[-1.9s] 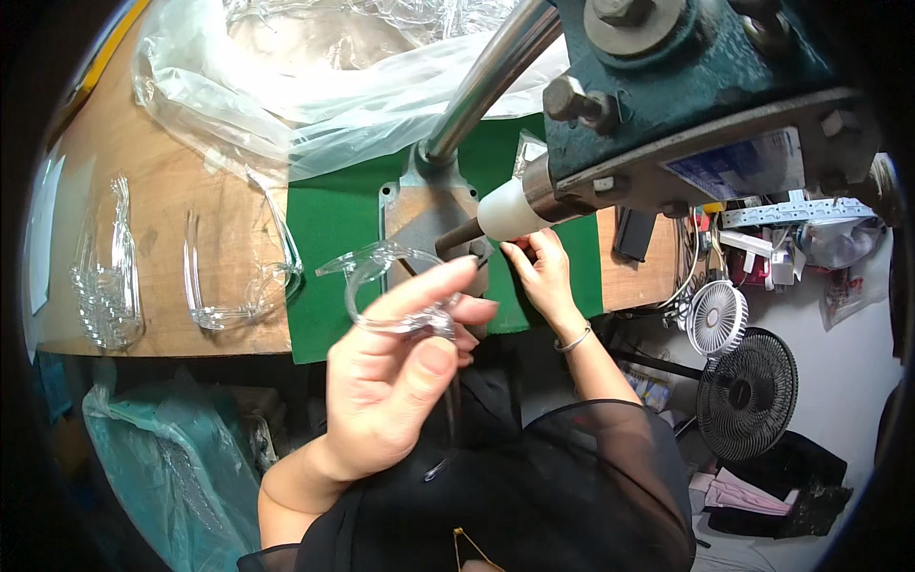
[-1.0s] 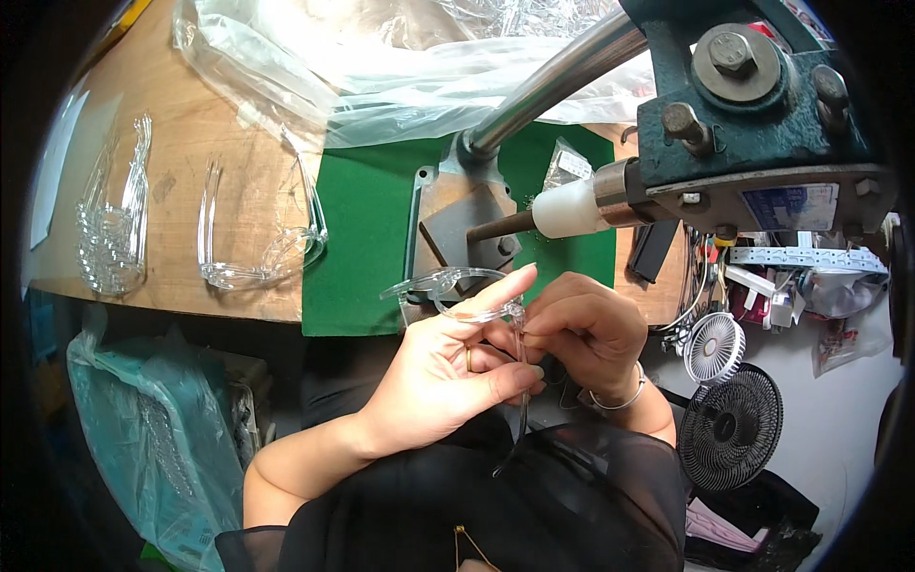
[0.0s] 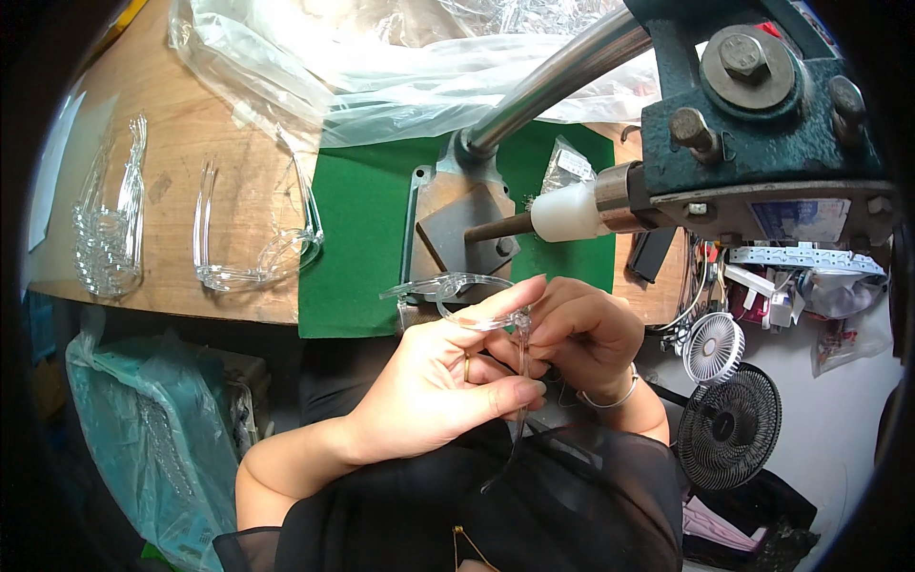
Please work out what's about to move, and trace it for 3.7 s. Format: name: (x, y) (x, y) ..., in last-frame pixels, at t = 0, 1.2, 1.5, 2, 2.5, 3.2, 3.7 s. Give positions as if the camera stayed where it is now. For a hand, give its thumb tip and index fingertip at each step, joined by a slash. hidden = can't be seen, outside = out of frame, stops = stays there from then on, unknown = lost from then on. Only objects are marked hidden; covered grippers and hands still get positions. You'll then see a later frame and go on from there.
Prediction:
clear eyeglass frame: (460, 302) (523, 197) (540, 185) (430, 203) (517, 311) (455, 344) (457, 347)
left hand: (533, 392)/(530, 285) (606, 261)/(551, 156) (610, 245)/(580, 182) (507, 333)/(514, 215) (503, 307)/(499, 254) (517, 378)/(524, 282) (516, 380)/(524, 285)

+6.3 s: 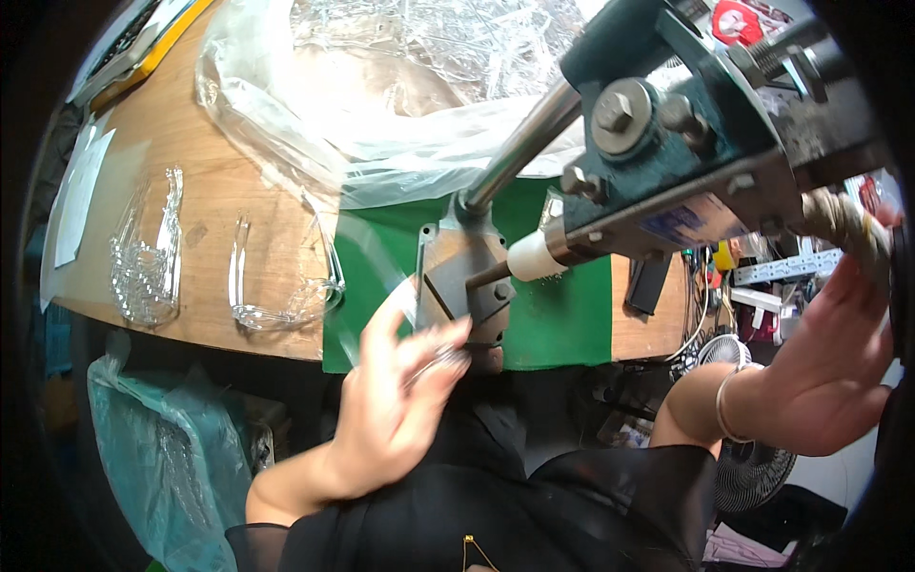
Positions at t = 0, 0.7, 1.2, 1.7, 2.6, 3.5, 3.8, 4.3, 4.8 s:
clear eyeglass frame: hidden hidden hidden (401, 97) (400, 154) (427, 307) (429, 310) (455, 320) (451, 329)
left hand: (444, 366)/(405, 285) (491, 125)/(486, 91) (533, 105)/(532, 84) (375, 115)/(358, 103) (347, 127)/(352, 140) (464, 345)/(458, 287) (474, 343)/(468, 288) (517, 393)/(505, 298) (516, 402)/(503, 310)

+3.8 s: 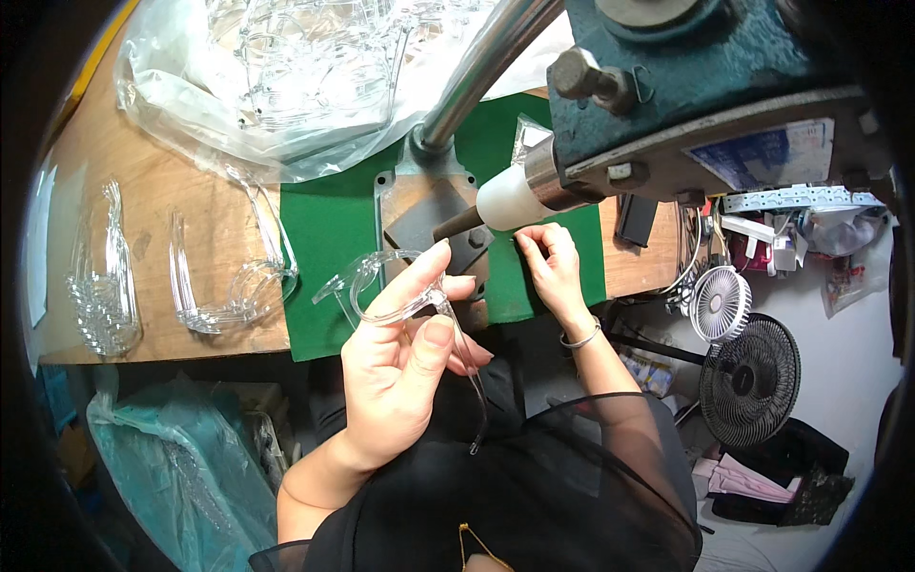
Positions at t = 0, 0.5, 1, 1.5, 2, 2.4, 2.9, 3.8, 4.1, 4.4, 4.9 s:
clear eyeglass frame: (383, 286) (419, 290) (416, 302) (418, 301) (442, 197) (476, 180) (316, 239) (439, 370) (364, 336) (370, 352) (424, 349)
left hand: (443, 322)/(429, 248) (507, 369)/(478, 254) (505, 383)/(477, 269) (511, 389)/(482, 267) (564, 252)/(485, 141) (573, 226)/(536, 167) (415, 345)/(446, 258) (365, 293)/(392, 245) (299, 294)/(315, 292) (299, 310)/(317, 282) (498, 370)/(480, 283)
right hand: (520, 241)/(523, 240) (518, 278)/(525, 273) (488, 332)/(498, 319) (499, 339)/(505, 319) unknown

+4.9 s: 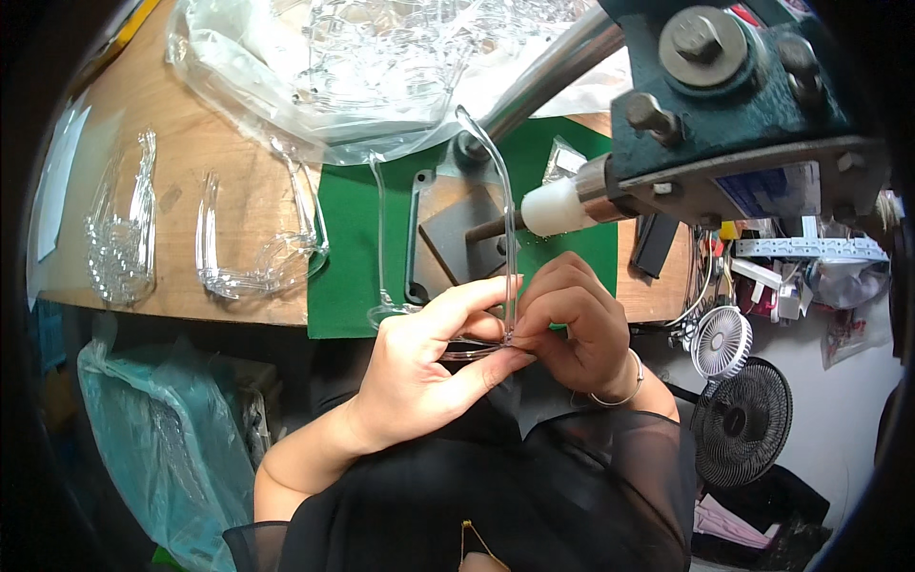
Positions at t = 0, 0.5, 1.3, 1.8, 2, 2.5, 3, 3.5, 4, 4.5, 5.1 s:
clear eyeglass frame: (450, 336) (456, 343) (520, 267) (535, 250) (520, 249) (256, 282) hidden hidden hidden hidden hidden
clear eyeglass frame: hidden hidden hidden hidden hidden hidden hidden (381, 101) (430, 222) (426, 277) (460, 287)
cloth-wrapped press lever: hidden hidden hidden (837, 312) (876, 288) (885, 257) hidden hidden hidden hidden hidden
left hand: (516, 364)/(512, 281) (512, 371)/(508, 284) (578, 284)/(557, 186) (592, 244)/(561, 162) (580, 256)/(545, 162) (324, 259)/(297, 239) (341, 111)/(337, 78) (280, 69)/(294, 92) (474, 314)/(458, 236) (514, 356)/(495, 250) (526, 375)/(516, 272)

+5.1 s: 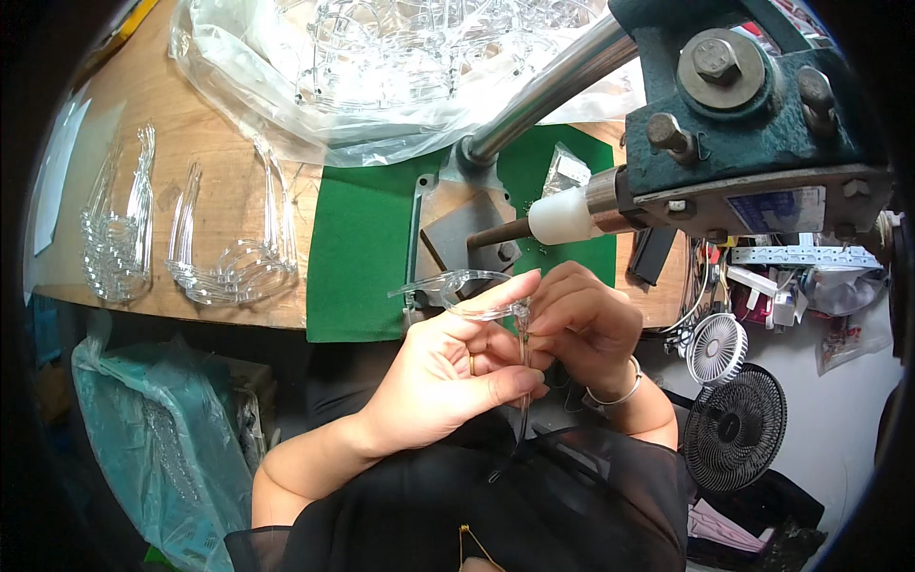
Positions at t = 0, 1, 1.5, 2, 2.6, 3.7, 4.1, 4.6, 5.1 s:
clear eyeglass frame: (465, 293) (453, 254) (521, 195) (431, 201) (486, 311) (456, 343) (460, 344) (465, 353) (468, 355)
left hand: (529, 381)/(520, 279) (546, 360)/(525, 227) (604, 257)/(547, 160) (542, 302)/(510, 183) (476, 304)/(466, 251) (519, 364)/(512, 275) (521, 366)/(516, 278) (523, 381)/(522, 285) (527, 385)/(524, 288)
right hand: (524, 333)/(536, 323) (693, 304)/(684, 288) (801, 547)/(841, 486) unknown

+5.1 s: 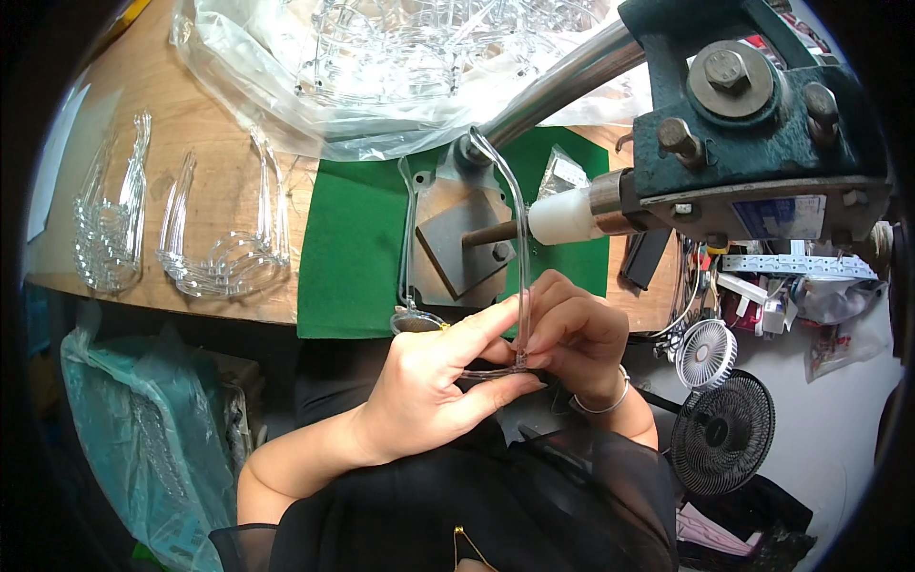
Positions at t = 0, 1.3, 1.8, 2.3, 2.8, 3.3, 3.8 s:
clear eyeglass frame: (463, 355) (485, 329) (537, 252) (406, 337) (213, 275) hidden hidden
stack of clear eyeglass frames: (224, 260) (224, 260) (224, 260) (224, 260) (201, 263) (139, 127) (121, 187)
cloth-wrapped press lever: hidden hidden (854, 319) (869, 236) (877, 257) stops
left hand: (521, 386)/(521, 288) (541, 346)/(529, 243) (594, 253)/(571, 171) (460, 334)/(421, 242) (294, 278)/(280, 231) (124, 117)/(146, 91) (233, 150)/(258, 117)
right hand: (516, 366)/(528, 347) (707, 296)/(690, 252) outside/(804, 504) unknown

